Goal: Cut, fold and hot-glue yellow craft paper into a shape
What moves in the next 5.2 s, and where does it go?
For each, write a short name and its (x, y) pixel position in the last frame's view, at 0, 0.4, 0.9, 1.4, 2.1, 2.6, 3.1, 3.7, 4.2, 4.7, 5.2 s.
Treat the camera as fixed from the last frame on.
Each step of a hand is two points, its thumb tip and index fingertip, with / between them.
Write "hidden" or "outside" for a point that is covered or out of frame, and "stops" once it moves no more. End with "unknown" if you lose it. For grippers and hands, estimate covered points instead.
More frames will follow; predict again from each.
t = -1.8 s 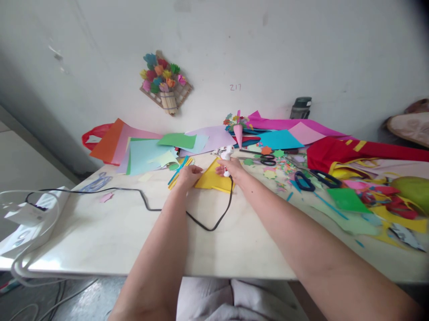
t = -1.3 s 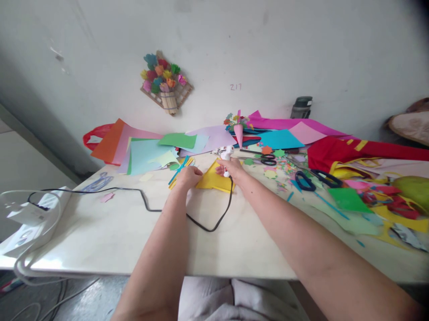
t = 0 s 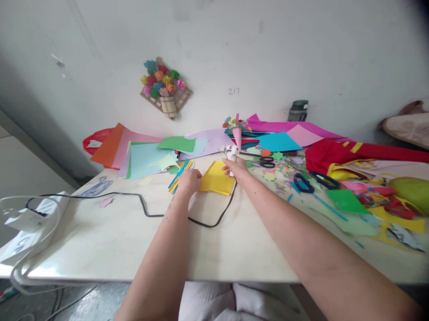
yellow craft paper: (217, 180) (217, 180) (217, 179) (219, 181) (221, 177) (221, 176) (218, 186) (214, 187) stops
left hand: (197, 179)/(201, 177) (199, 181)/(204, 176) (202, 179)/(205, 177) (204, 181)/(206, 177) (204, 184)/(204, 180) (209, 185)/(208, 184) unknown
right hand: (223, 159)/(225, 160) (219, 161)/(221, 162) (217, 163)/(219, 163) (216, 162)/(218, 162) (234, 165)/(238, 161) (235, 164)/(237, 158) (207, 173)/(202, 171) (206, 172)/(206, 167) (206, 173)/(205, 167) (206, 172)/(205, 168) (209, 170)/(204, 168)

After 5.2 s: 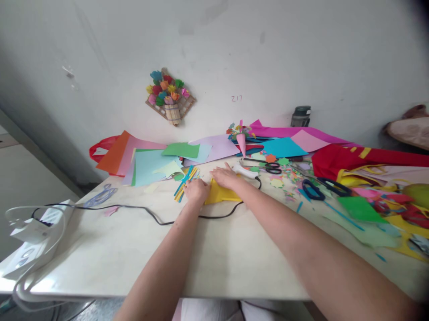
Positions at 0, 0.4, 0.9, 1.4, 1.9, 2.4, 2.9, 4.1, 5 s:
left hand: (209, 186)/(206, 187) (204, 186)/(204, 186) (199, 183)/(198, 183) (203, 179)/(202, 179) (204, 179)/(203, 179) (205, 179)/(206, 178) (204, 179)/(207, 181) (207, 182)/(208, 184) (208, 183)/(211, 183)
right hand: (214, 176)/(209, 175) (215, 173)/(212, 173) (216, 173)/(213, 173) (217, 174)/(214, 174) (217, 174)/(214, 174) (214, 175)/(211, 176) (214, 175)/(210, 177) (223, 170)/(220, 172) unknown

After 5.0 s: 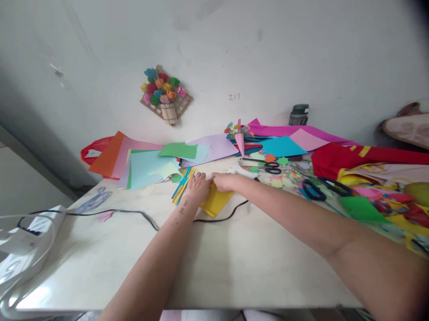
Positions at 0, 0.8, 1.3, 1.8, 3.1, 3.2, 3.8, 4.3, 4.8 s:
yellow craft paper: (217, 201) (216, 194) (212, 194) (213, 194) (217, 193) (217, 194) (218, 194) (221, 196) (225, 192)
left hand: (207, 185)/(210, 184) (203, 180)/(209, 178) (209, 176)/(209, 177) (211, 174)/(210, 173) (217, 171)/(216, 170) (218, 173)/(217, 171) (217, 173)/(214, 176) (218, 175)/(215, 177) (214, 183)/(207, 187)

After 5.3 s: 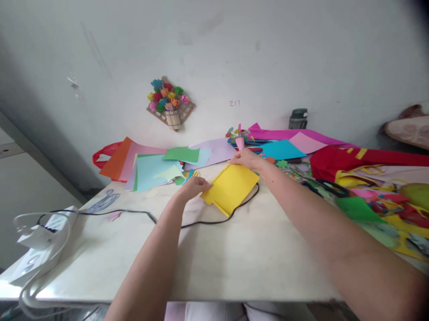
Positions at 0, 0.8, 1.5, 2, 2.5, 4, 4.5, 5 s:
yellow craft paper: (231, 188) (230, 185) (221, 192) (219, 197) (222, 193) (203, 168) (202, 163) (203, 163)
left hand: (215, 186)/(206, 190) (208, 186)/(200, 194) (212, 178)/(209, 185) (213, 181)/(210, 185) (213, 182)/(211, 185) (198, 174)/(196, 177) (197, 171)/(196, 170) (196, 170)/(196, 169)
right hand: (227, 164)/(233, 164) (230, 160)/(234, 161) (216, 167)/(219, 167) (213, 174)/(213, 172) (214, 171)/(215, 171) (205, 193)/(205, 194) (205, 185)/(205, 184) (207, 182)/(213, 177)

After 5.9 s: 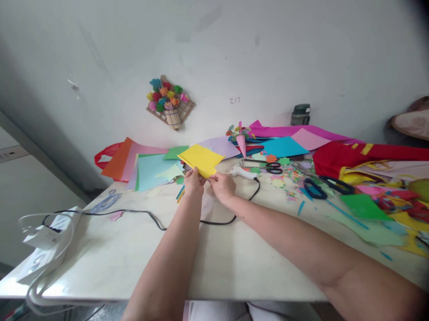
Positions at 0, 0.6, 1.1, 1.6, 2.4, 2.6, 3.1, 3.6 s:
yellow craft paper: (201, 160) (203, 160) (205, 159) (211, 160) (205, 163) (209, 169) (216, 179) (220, 181)
white hot glue gun: (242, 172) (242, 172) (242, 172) (242, 172) (242, 172) (235, 171) (240, 166) (256, 147)
left hand: (197, 167)/(196, 168) (197, 168)/(197, 168) (198, 167)/(198, 167) (203, 167)/(201, 170) (193, 169)/(195, 174) (196, 171)/(198, 175) (203, 176)/(201, 180) (209, 182)/(207, 183)
right hand: (208, 178)/(209, 179) (210, 178)/(211, 178) (208, 179)/(209, 184) (206, 179)/(207, 182) (207, 192)/(210, 193) (236, 173)/(236, 170) (249, 166)/(244, 160) (247, 155)/(251, 156)

